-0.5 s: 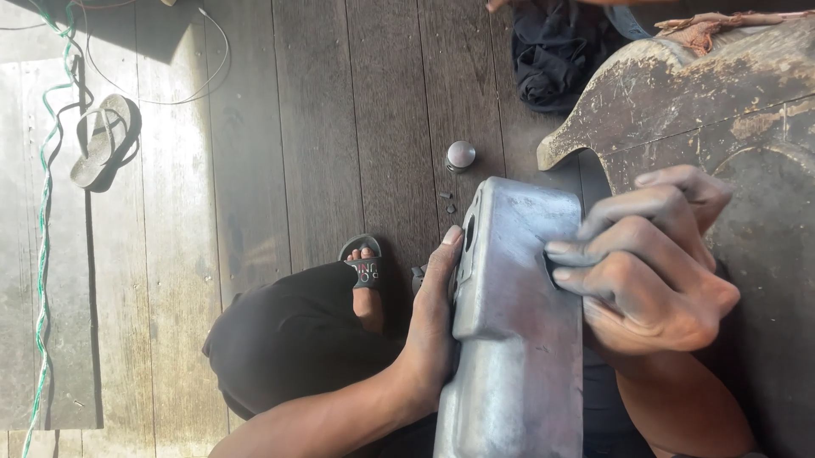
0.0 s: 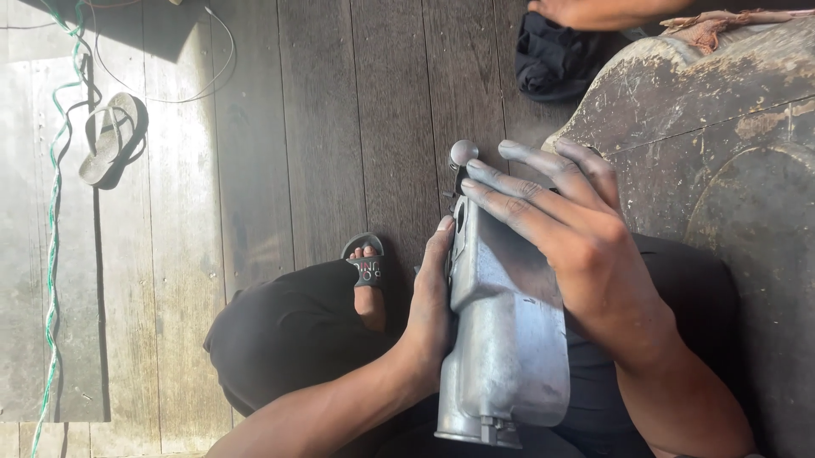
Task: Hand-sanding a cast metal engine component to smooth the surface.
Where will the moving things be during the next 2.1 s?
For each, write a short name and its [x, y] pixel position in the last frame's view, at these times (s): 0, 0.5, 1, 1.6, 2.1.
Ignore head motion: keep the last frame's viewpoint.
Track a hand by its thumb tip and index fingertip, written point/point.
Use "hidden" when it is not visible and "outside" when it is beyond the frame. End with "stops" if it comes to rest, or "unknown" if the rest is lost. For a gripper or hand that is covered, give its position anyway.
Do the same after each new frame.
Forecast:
small piece of sandpaper: [469, 182] [520, 223] [485, 199] [476, 185] [527, 189]
left hand: [448, 229]/[498, 226] [443, 228]/[500, 232] [442, 227]/[491, 223] [442, 227]/[492, 226] [463, 236]/[500, 225]
right hand: [480, 250]/[469, 191] [497, 219]/[509, 227] [479, 235]/[475, 196] [487, 237]/[474, 172] [519, 236]/[518, 184]

